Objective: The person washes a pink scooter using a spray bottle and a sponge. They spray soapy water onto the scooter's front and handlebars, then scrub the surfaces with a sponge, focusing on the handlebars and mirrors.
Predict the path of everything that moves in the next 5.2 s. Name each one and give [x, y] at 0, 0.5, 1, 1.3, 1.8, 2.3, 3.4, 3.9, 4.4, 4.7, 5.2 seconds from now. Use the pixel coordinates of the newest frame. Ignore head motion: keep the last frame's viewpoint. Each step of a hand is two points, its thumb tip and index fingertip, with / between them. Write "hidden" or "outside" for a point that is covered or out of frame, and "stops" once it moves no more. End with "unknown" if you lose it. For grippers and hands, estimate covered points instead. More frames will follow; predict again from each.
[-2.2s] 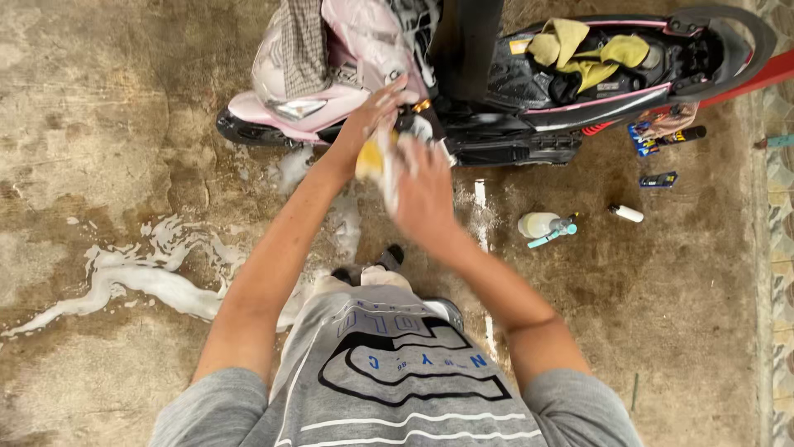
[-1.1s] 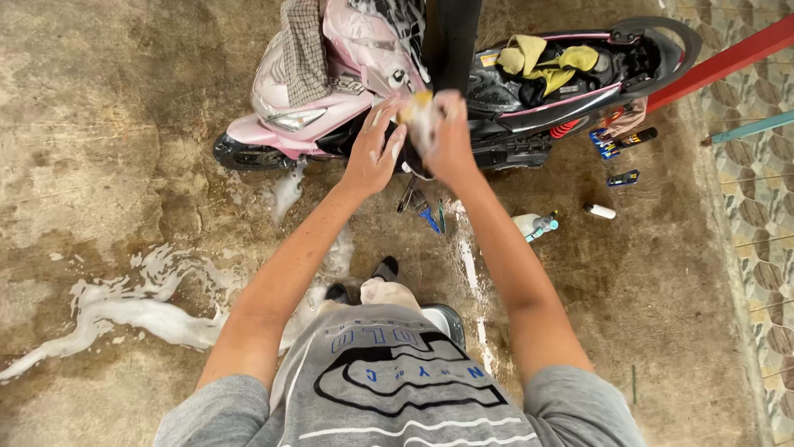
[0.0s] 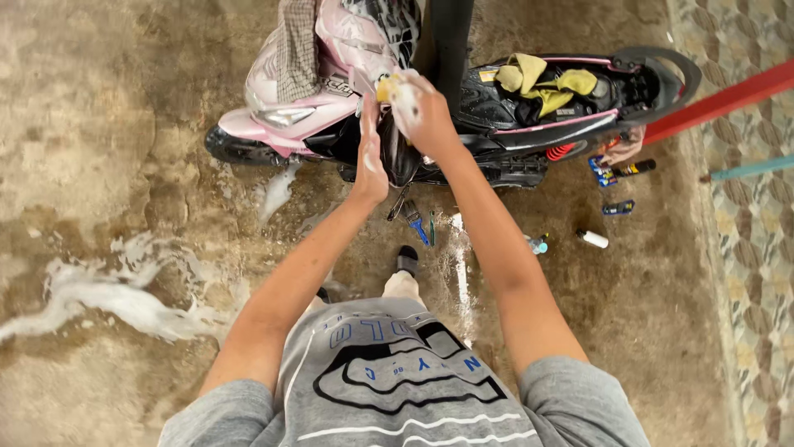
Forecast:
yellow soapy sponge: [393, 93] [382, 121] [414, 153] [411, 51] [394, 49] [403, 49] [428, 134] [424, 112] [416, 123] [415, 147] [373, 121]
left hand: [373, 133]/[366, 94] [379, 112]/[360, 69] [432, 120]/[405, 88] [429, 123]/[399, 92] [432, 105]/[410, 86] [435, 112]/[421, 99] [411, 139]/[405, 133] [416, 134]/[401, 132] [396, 157]/[390, 150] [374, 168]/[368, 163] [390, 152]/[376, 133]
right hand: [396, 112]/[403, 87] [387, 149]/[387, 138] [412, 171]/[405, 153] [411, 59]/[409, 39] [400, 54]/[394, 29] [404, 68]/[406, 49] [435, 142]/[426, 128] [428, 115]/[423, 108] [416, 147]/[411, 134] [420, 167]/[407, 151] [397, 148]/[396, 122]

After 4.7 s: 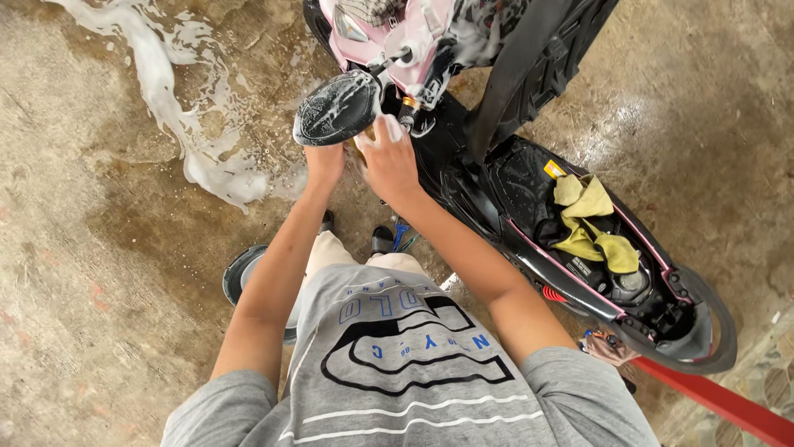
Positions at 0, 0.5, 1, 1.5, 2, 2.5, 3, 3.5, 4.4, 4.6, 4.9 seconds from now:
yellow soapy sponge: [372, 137] [367, 80] [353, 115] [358, 111] [356, 125] [381, 149] [409, 132] [408, 137] [429, 66] [424, 89] [409, 90]
left hand: [339, 123]/[341, 115] [358, 121]/[359, 92] [349, 124]/[362, 108] [352, 125]/[359, 105] [344, 139]/[356, 118] [333, 148]/[349, 129] [379, 157]/[385, 135] [383, 161]/[385, 147] [383, 159]/[379, 142] [383, 162]/[378, 141] [385, 156]/[383, 143]
right hand: [359, 157]/[360, 131] [362, 123]/[380, 99] [345, 127]/[366, 113] [354, 151]/[378, 143] [346, 179]/[371, 176] [362, 148]/[377, 143] [410, 123]/[425, 133] [410, 138]/[421, 129] [405, 101]/[419, 74] [415, 131]/[421, 114] [420, 122]/[417, 113]

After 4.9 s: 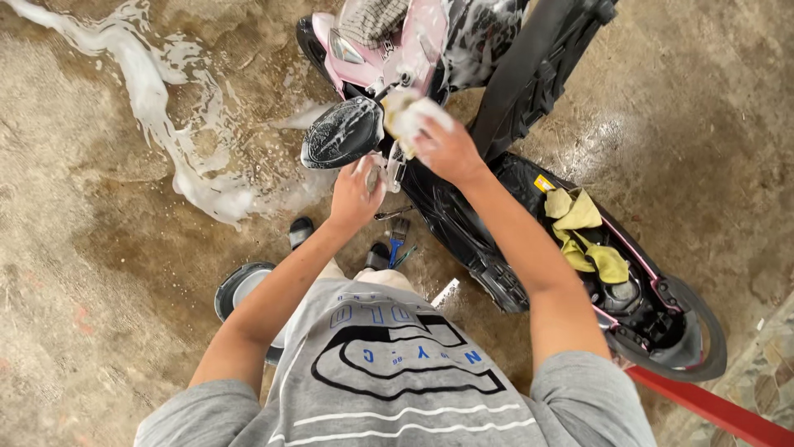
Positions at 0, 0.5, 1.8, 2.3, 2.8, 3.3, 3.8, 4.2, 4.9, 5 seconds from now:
yellow soapy sponge: [404, 112] [409, 126] [411, 157] [408, 160] [414, 155] [426, 148] [386, 187] [413, 182] [399, 168] [435, 140]
left hand: [383, 175]/[381, 163] [400, 182]/[383, 171] [391, 170]/[391, 141] [388, 179]/[388, 143] [394, 161]/[392, 133] [390, 166]/[386, 148] [385, 175]/[374, 151] [390, 176]/[379, 152] [384, 184]/[380, 190] [364, 181]/[364, 184]
right hand: [415, 142]/[412, 134] [410, 144]/[410, 128] [402, 183]/[401, 163] [401, 174]/[396, 159] [407, 166]/[401, 153] [429, 155]/[424, 147] [403, 149]/[385, 149] [418, 174]/[409, 169] [409, 175]/[409, 160] [431, 156]/[435, 141]

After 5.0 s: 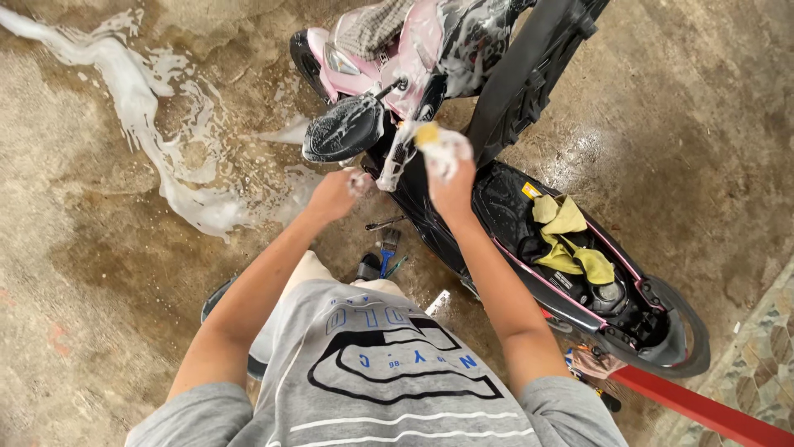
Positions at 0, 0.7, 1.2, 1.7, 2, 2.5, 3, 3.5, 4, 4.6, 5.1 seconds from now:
yellow soapy sponge: [433, 140] [480, 5] [439, 62] [508, 21] [464, 0] [469, 35] [468, 33] [475, 22] outside outside outside
left hand: [362, 182]/[362, 186] [308, 56]/[304, 50] [379, 50]/[393, 27] [423, 21]/outside [422, 29]/outside outside outside outside outside outside outside
right hand: [429, 156]/[432, 141] [459, 30]/[487, 15] [417, 79]/[450, 60] [495, 24]/[511, 29] [447, 21]/[477, 2] [441, 36]/[462, 55] [440, 26]/[457, 33] [455, 4]/[464, 27] outside/[502, 9] outside outside

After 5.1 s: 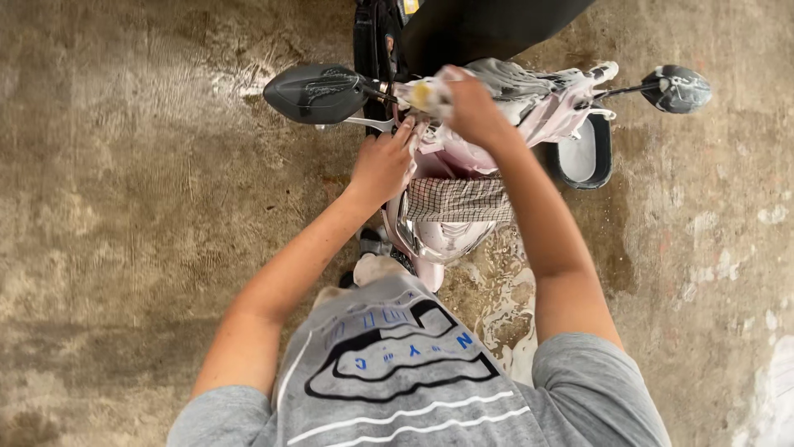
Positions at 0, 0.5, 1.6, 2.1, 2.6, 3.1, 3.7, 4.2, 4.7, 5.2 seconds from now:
yellow soapy sponge: [426, 96] [397, 85] [412, 145] [406, 149] [373, 68] [367, 61] [319, 57] [325, 51] [320, 51] [269, 60]
left hand: [409, 162]/[418, 121] [416, 143]/[414, 113] [376, 141]/[391, 120] [365, 133]/[376, 114] [363, 131]/[363, 108] [302, 65]/[299, 27] [287, 72]/outside [308, 99]/[268, 8] [286, 108]/[255, 11] [248, 131]/[202, 18]
right hand: [441, 101]/[441, 86] [403, 92]/[411, 74] [410, 163]/[409, 153] [413, 156]/[412, 153] [374, 91]/[375, 77] [368, 72]/[373, 63] [321, 71]/[323, 40] [328, 57]/[332, 60] [310, 53]/[301, 49] [267, 59]/[269, 49]

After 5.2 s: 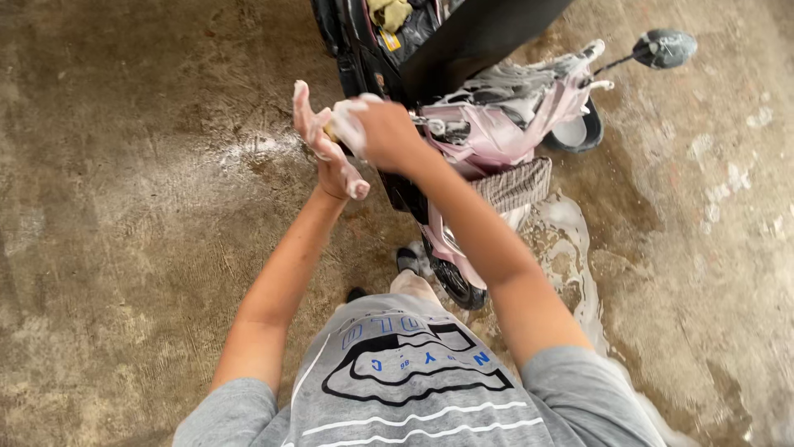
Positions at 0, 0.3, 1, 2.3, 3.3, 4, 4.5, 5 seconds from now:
yellow soapy sponge: [341, 128] [373, 109] [396, 136] [454, 157] [534, 118] [484, 148] [502, 129] [523, 130]
left hand: [360, 188]/[316, 112] [388, 160]/[352, 92] [418, 139]/[388, 107] [467, 157]/[473, 140] [487, 134]/[492, 105] [477, 134]/[488, 102] [487, 129]/[490, 98] [494, 128]/[486, 87]
right hand: [341, 127]/[338, 119] [367, 115]/[346, 107] [396, 152]/[404, 126] [447, 176]/[446, 165] [530, 123]/[539, 109] [484, 160]/[489, 145] [502, 143]/[504, 121] [517, 140]/[529, 125]

